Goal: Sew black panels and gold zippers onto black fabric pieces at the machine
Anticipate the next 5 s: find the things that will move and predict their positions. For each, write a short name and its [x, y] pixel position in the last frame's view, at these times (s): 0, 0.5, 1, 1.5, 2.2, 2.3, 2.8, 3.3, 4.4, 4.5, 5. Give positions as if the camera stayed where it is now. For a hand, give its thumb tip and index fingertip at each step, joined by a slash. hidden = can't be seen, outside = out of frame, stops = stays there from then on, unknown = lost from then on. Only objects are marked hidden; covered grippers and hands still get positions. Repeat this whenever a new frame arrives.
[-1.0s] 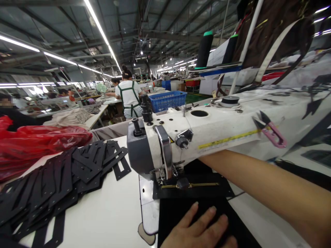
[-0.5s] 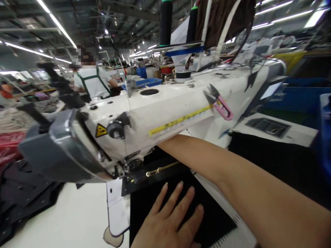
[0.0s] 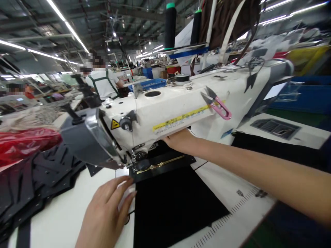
black fabric piece with slotted panel and gold zipper: [163, 171] [163, 168] [164, 168] [163, 166] [162, 162] [161, 161] [141, 214] [159, 211] [157, 207] [161, 200] [167, 202]
left hand: [134, 197]/[137, 186] [125, 180]/[131, 180] [128, 191]/[138, 181] [133, 184]/[138, 179] [130, 179]/[134, 181] [130, 178]/[134, 180] [127, 209]/[134, 196] [152, 229]/[153, 198] [126, 236]/[143, 227] [127, 232]/[145, 222] [133, 201]/[142, 199]

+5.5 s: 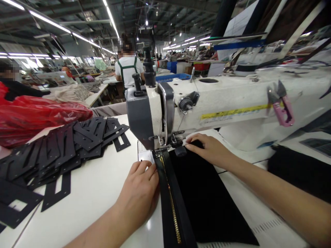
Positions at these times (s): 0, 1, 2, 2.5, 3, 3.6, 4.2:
black fabric piece with slotted panel and gold zipper: [189, 196] [188, 194] [180, 194] [180, 192] [179, 183] [175, 166] [174, 164]
left hand: [157, 181]/[162, 184] [157, 177]/[165, 172] [158, 193]/[169, 186] [160, 197]/[169, 192] [160, 186]/[168, 184] [155, 167]/[163, 167] [155, 168]/[163, 166]
right hand: [190, 141]/[189, 145] [169, 172]/[162, 163] [174, 217]/[165, 210] [173, 187]/[163, 173] [169, 173]/[161, 160] [165, 157]/[163, 159] [164, 151]/[162, 155]

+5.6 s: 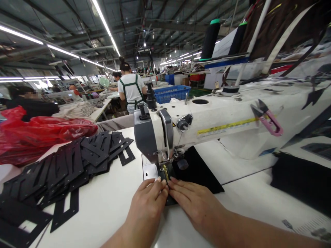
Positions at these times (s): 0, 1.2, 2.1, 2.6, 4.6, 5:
black fabric piece with slotted panel and gold zipper: [181, 172] [179, 166] [177, 163] [179, 161] [193, 176] [189, 177]
left hand: [169, 195]/[172, 192] [164, 186]/[167, 182] [161, 176]/[165, 177] [162, 175]/[164, 177] [212, 226]/[226, 220] [158, 181]/[162, 174]
right hand: [179, 199]/[167, 191] [174, 181]/[166, 177] [170, 174]/[166, 177] [170, 174]/[165, 177] unknown

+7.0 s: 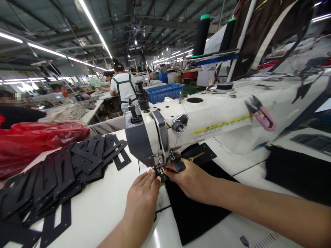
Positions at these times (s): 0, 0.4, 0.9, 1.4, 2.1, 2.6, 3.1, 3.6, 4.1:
black fabric piece with slotted panel and gold zipper: [189, 167] [190, 168] [189, 165] [189, 164] [191, 162] [205, 186] [221, 219] outside outside
left hand: [156, 183]/[162, 181] [159, 182]/[162, 180] [158, 176]/[160, 177] [159, 175]/[159, 176] [158, 175]/[160, 177] [161, 210]/[168, 195] outside/[186, 232] outside outside
right hand: [174, 177]/[164, 176] [174, 176]/[166, 178] [172, 174]/[166, 177] [172, 172]/[162, 173] [171, 173]/[162, 173] [186, 213]/[176, 182] outside/[200, 244] [201, 244]/outside outside

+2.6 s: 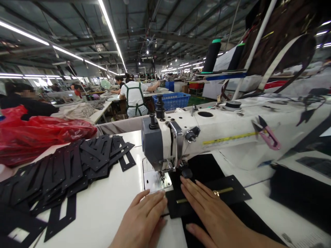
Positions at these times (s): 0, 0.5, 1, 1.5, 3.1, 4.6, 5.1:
black fabric piece with slotted panel and gold zipper: [208, 197] [224, 232] outside outside hidden hidden hidden
black fabric piece with gold zipper: [304, 196] [304, 196] [304, 196] [304, 196] hidden [176, 199] [183, 227]
black slotted panel: [18, 226] [18, 226] [18, 226] [18, 226] outside hidden hidden
left hand: [165, 214]/[172, 201] outside/[189, 239] outside outside outside unknown
right hand: [189, 222]/[180, 189] outside outside outside unknown

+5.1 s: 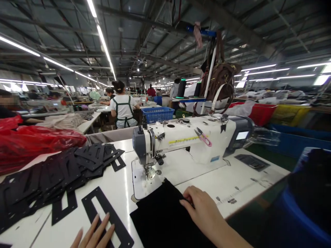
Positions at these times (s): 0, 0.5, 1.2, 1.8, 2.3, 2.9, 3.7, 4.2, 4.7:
black fabric piece with gold zipper: [165, 220] [169, 190] [176, 211] [169, 211] [170, 223] [175, 217] [176, 199] [177, 201] [174, 205]
right hand: [185, 199]/[185, 202] [180, 210]/[171, 207] [176, 240]/[177, 239] [198, 205]/[195, 215] [146, 194]/[144, 199] [181, 175]/[186, 182] [177, 171]/[179, 162] [173, 186]/[168, 175] [162, 198]/[154, 184]

